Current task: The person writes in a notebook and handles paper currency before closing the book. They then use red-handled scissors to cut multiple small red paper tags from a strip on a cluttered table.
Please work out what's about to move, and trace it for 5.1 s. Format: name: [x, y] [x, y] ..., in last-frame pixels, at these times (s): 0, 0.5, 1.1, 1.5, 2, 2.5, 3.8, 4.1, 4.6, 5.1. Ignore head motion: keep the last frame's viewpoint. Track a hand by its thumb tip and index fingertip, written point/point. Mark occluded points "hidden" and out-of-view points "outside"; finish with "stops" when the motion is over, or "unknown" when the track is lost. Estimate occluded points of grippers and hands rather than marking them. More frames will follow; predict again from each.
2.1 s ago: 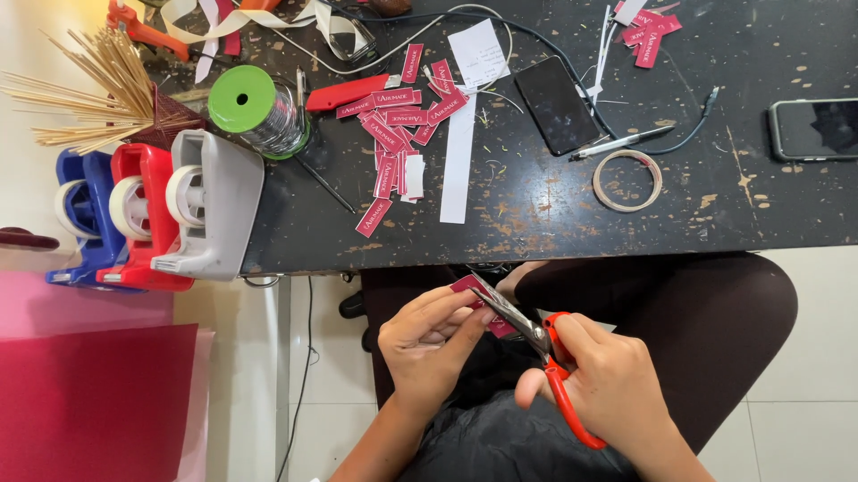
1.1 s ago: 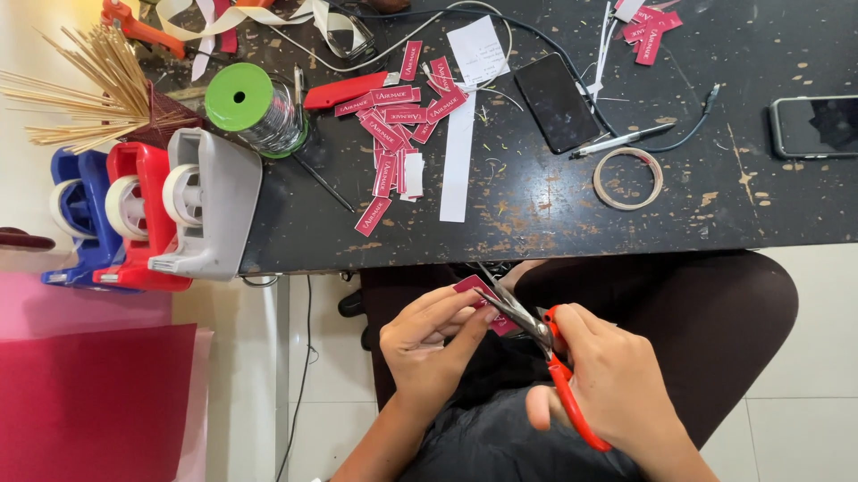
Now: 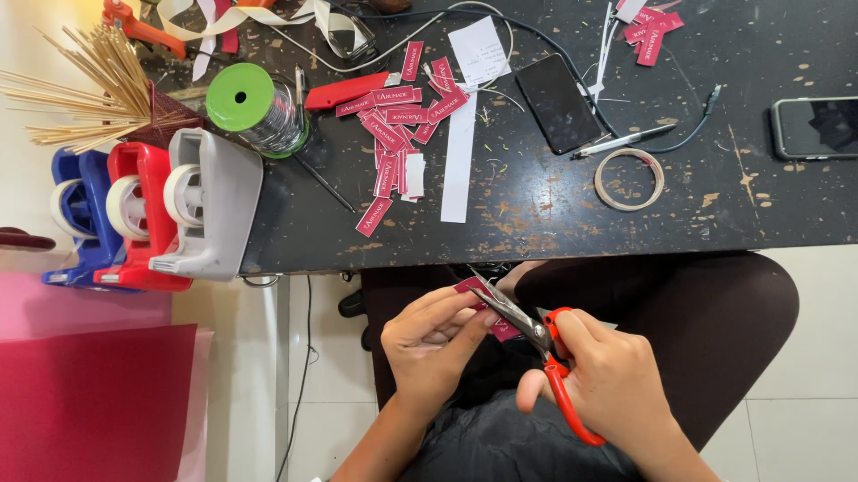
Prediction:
red-handled scissors: [543, 340] [541, 339] [540, 336] [539, 331] [561, 259] [568, 288] hidden [553, 386] [608, 248] [595, 119]
red paper tag: [488, 308] [487, 307] [487, 306] [486, 299] [475, 267] [457, 238] [638, 59] stops
left hand: [492, 317]/[478, 298] [493, 316]/[478, 295] [491, 315]/[475, 294] [489, 309]/[475, 287] [479, 275]/[462, 265] [458, 234]/[446, 219] [544, 177]/[549, 171] [416, 178]/[417, 168] [465, 109]/[449, 85] [461, 99]/[456, 98]
right hand: [502, 392]/[572, 357] [506, 386]/[570, 356] [498, 375]/[574, 358] [494, 361]/[569, 353] [592, 220]/[573, 284] [595, 265]/[578, 315] unknown

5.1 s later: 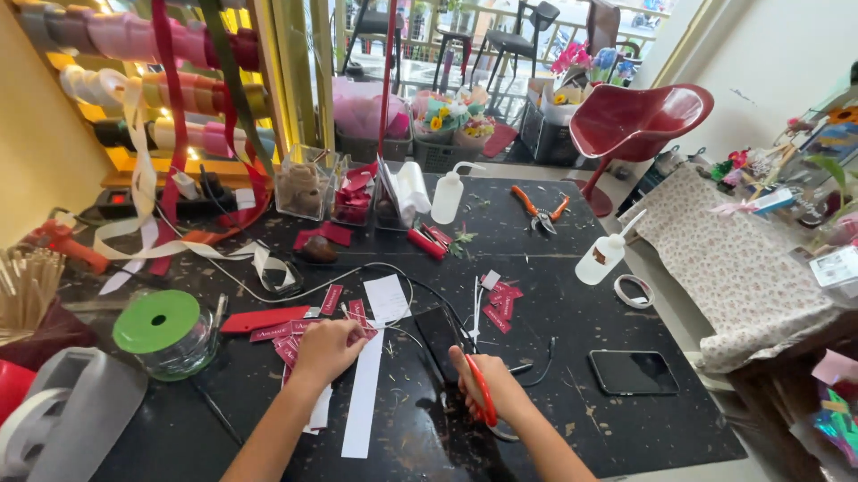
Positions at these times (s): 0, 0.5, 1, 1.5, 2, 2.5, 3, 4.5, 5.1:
red-handled scissors: [471, 367] [492, 333] [489, 363] [490, 367] [492, 365] [494, 365] [493, 365] [479, 400] [479, 403]
red paper tag: [359, 335] [414, 338] [411, 335] [339, 295] [351, 304] [352, 303] [352, 302] [422, 355] [426, 369]
left hand: [368, 339]/[363, 337] [419, 321]/[422, 322] [422, 339]/[426, 326] [354, 291]/[355, 290] [363, 313]/[364, 299] [363, 312]/[365, 300] [358, 308]/[364, 301] [434, 360]/[438, 357] [430, 371]/[437, 369]
right hand: [450, 342]/[463, 387] [475, 319]/[468, 353] [481, 364]/[482, 382] [479, 360]/[483, 383] [483, 359]/[484, 383] [485, 358]/[483, 381] [483, 357]/[483, 383] [456, 437]/[495, 405] [456, 439]/[496, 402]

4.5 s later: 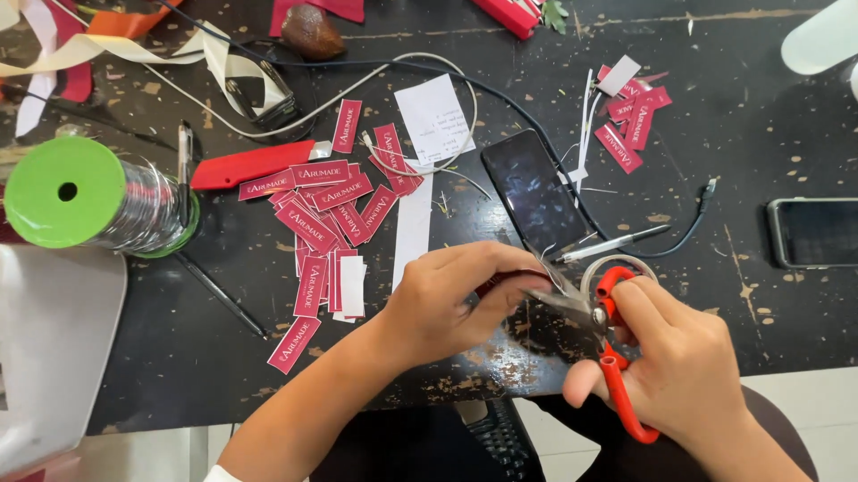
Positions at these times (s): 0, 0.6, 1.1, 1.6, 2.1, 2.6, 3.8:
red-handled scissors: [601, 325] [603, 333] [601, 333] [603, 331] [603, 331] [604, 331] [639, 275]
red paper tag: [509, 278] [514, 295] [516, 292] [525, 287] [526, 288] [527, 287] [549, 277]
left hand: [533, 283]/[542, 277] [520, 289]/[536, 292] [530, 292]/[541, 289] [515, 283]/[535, 281] [520, 286]/[528, 287] [526, 288]/[531, 299] [549, 254]/[567, 240]
right hand: [559, 390]/[626, 329] [561, 398]/[630, 327] [563, 402]/[632, 337] [561, 391]/[637, 343] [562, 384]/[645, 347] [567, 380]/[648, 350] [559, 304]/[615, 326]

